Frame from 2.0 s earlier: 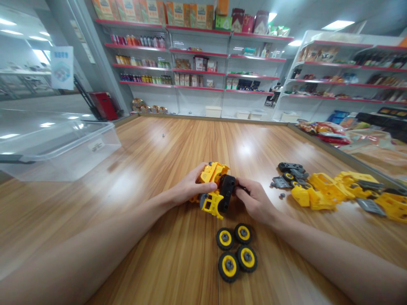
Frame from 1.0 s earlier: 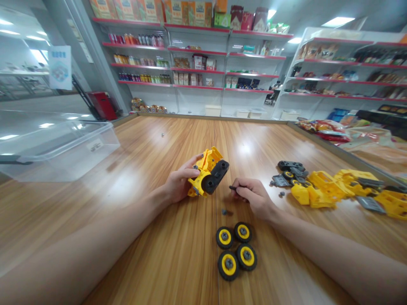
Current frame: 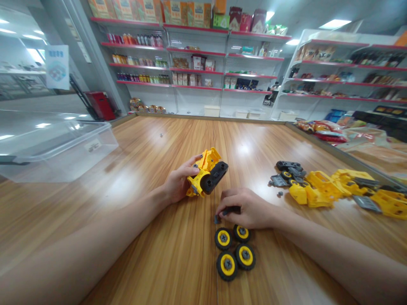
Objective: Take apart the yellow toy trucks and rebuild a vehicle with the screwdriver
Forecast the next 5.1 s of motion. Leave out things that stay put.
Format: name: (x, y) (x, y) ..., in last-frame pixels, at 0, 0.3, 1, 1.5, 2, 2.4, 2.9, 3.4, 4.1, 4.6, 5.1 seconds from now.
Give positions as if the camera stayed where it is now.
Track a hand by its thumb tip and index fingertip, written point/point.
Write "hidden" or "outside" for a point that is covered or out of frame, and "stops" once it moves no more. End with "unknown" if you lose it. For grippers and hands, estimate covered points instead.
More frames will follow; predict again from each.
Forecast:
yellow toy cab with gray roof: (197, 184) (197, 184) (196, 183) (196, 183) (196, 183) (204, 185) (205, 194) (207, 187) (216, 176) (209, 175) (215, 185)
black toy chassis: (215, 176) (215, 176) (214, 175) (213, 175) (214, 175) (219, 180) (222, 190) (222, 192) (229, 185) (225, 178) (227, 182)
yellow toy body with boom arm: (208, 159) (208, 159) (207, 158) (207, 158) (208, 158) (207, 162) (209, 167) (205, 166) (199, 164) stops
black screwdriver: (230, 210) (230, 212) (239, 205) (247, 231) (245, 251) (239, 189) (237, 190) (234, 192) (248, 179) (244, 181) (244, 181)
gray plastic screw: (217, 220) hidden hidden hidden hidden (231, 245) stops
left hand: (198, 171)/(208, 158) (197, 171)/(207, 158) (196, 169)/(206, 157) (196, 169)/(205, 157) (196, 170)/(206, 158) (206, 178)/(206, 152) (209, 168)/(209, 155) unknown
right hand: (225, 215)/(216, 216) (223, 218)/(213, 216) (230, 215)/(227, 215) (244, 260)/(225, 226) (243, 288)/(227, 233) (223, 186)/(227, 183) (224, 192)/(223, 184) (225, 195)/(226, 188) (237, 175)/(235, 183) (232, 179)/(231, 182) (232, 180)/(233, 182)

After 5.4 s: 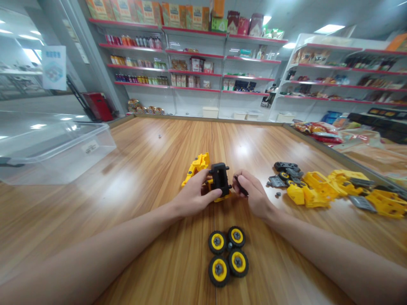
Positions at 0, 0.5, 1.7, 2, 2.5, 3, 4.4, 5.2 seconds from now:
yellow toy cab with gray roof: (215, 188) (204, 191) (212, 185) (211, 184) (209, 184) (212, 186) (209, 184) (211, 187)
black toy chassis: (219, 180) (207, 179) (219, 175) (219, 175) (220, 176) (222, 177) (222, 176) (226, 180)
black screwdriver: (241, 186) (237, 187) (237, 184) (236, 184) (241, 180) (241, 181) (232, 184) (238, 186)
left hand: (221, 191)/(222, 174) (210, 177)/(214, 175) (220, 194)/(220, 174) (220, 193)/(219, 174) (223, 196)/(219, 175) (221, 194)/(223, 177) (223, 195)/(216, 170) (224, 200)/(223, 174)
right hand: (237, 177)/(233, 186) (228, 189)/(224, 189) (232, 185)/(228, 178) (231, 185)/(227, 178) (233, 177)/(230, 176) (234, 179)/(231, 175) (231, 186)/(225, 181) (231, 186)/(227, 187)

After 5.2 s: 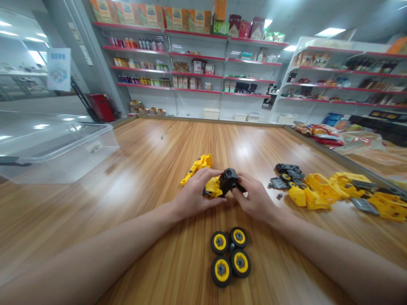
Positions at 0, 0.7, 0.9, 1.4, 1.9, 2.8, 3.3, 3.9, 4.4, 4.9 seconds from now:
yellow toy cab with gray roof: (214, 187) (213, 188) (212, 187) (205, 187) (204, 193) (210, 190) (211, 192) stops
black toy chassis: (228, 180) (229, 183) (227, 180) (215, 175) (218, 182) (223, 180) (224, 182) (225, 185) stops
left hand: (226, 200)/(225, 175) (226, 202)/(226, 177) (226, 200)/(223, 174) (210, 182)/(219, 178) (212, 187)/(222, 187) (228, 199)/(222, 183) (228, 202)/(223, 186) (227, 205)/(224, 187) stops
right hand: (233, 187)/(229, 187) (233, 189)/(231, 189) (236, 182)/(230, 188) (236, 185)/(236, 178) (232, 191)/(231, 183) (233, 189)/(229, 183) (232, 190)/(229, 187) (234, 189)/(231, 193) (234, 192)/(230, 194) (233, 194)/(232, 190)

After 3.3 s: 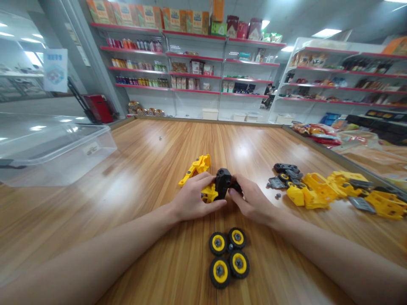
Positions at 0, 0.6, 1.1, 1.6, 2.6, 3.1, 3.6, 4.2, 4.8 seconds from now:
yellow toy cab with gray roof: (209, 193) (210, 195) (210, 196) (210, 195) (205, 193) (206, 195) (200, 187) (205, 186) (207, 187)
black toy chassis: (223, 183) (224, 185) (225, 186) (225, 186) (227, 190) (224, 198) (223, 190) (216, 197) (232, 191)
black screwdriver: (235, 186) (234, 186) (235, 188) (239, 193) (241, 202) (243, 207) (242, 195) (235, 190) (246, 195)
left hand: (226, 203)/(221, 187) (226, 205)/(222, 187) (226, 208)/(223, 190) (226, 207)/(224, 187) (220, 193)/(222, 179) (221, 196)/(224, 180) (212, 184)/(216, 181) (221, 187)/(222, 181) (220, 186)/(222, 178)
right hand: (231, 190)/(228, 188) (232, 190)/(230, 193) (232, 192)/(229, 194) (232, 195)/(230, 190) (228, 189)/(221, 186) (226, 197)/(220, 193) (230, 189)/(229, 195) (222, 192)/(217, 190) (232, 181)/(230, 179)

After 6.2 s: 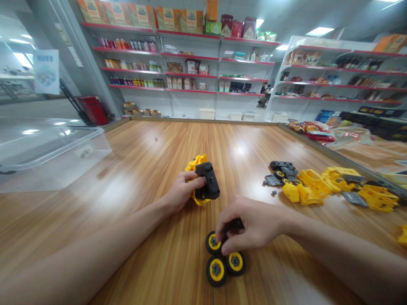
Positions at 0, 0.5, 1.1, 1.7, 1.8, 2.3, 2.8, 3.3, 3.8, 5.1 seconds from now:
yellow toy cab with gray roof: (200, 193) (203, 194) (199, 184) (200, 185) (200, 185) (205, 185) (208, 176) (213, 177) stops
black toy chassis: (207, 181) (215, 185) (222, 199) (225, 214) (225, 214) (224, 218) stops
black screwdriver: (234, 225) (236, 191) (235, 197) (233, 192) (232, 191) (230, 186) (232, 179) (234, 186) stops
gray plastic screw: (223, 243) (223, 257) stops
small gray plastic plate: hidden hidden (198, 182) (199, 184) (199, 184) (205, 184) (213, 182) (217, 180) (217, 181) (222, 184)
left hand: (208, 179)/(211, 182) (216, 189)/(218, 183) (200, 169)/(206, 172) (202, 171)/(208, 175) (202, 172)/(208, 175) (205, 172)/(213, 172) (203, 173)/(210, 164) (207, 176)/(212, 168) (210, 178)/(213, 169) (214, 180)/(215, 172)
right hand: (223, 247)/(220, 242) (220, 191)/(218, 182) (222, 218)/(218, 199) (224, 219)/(220, 211) (224, 219)/(220, 212) (227, 187)/(227, 196) (229, 180)/(223, 180) (226, 184)/(224, 188) (227, 184)/(226, 192) (227, 186)/(225, 191)

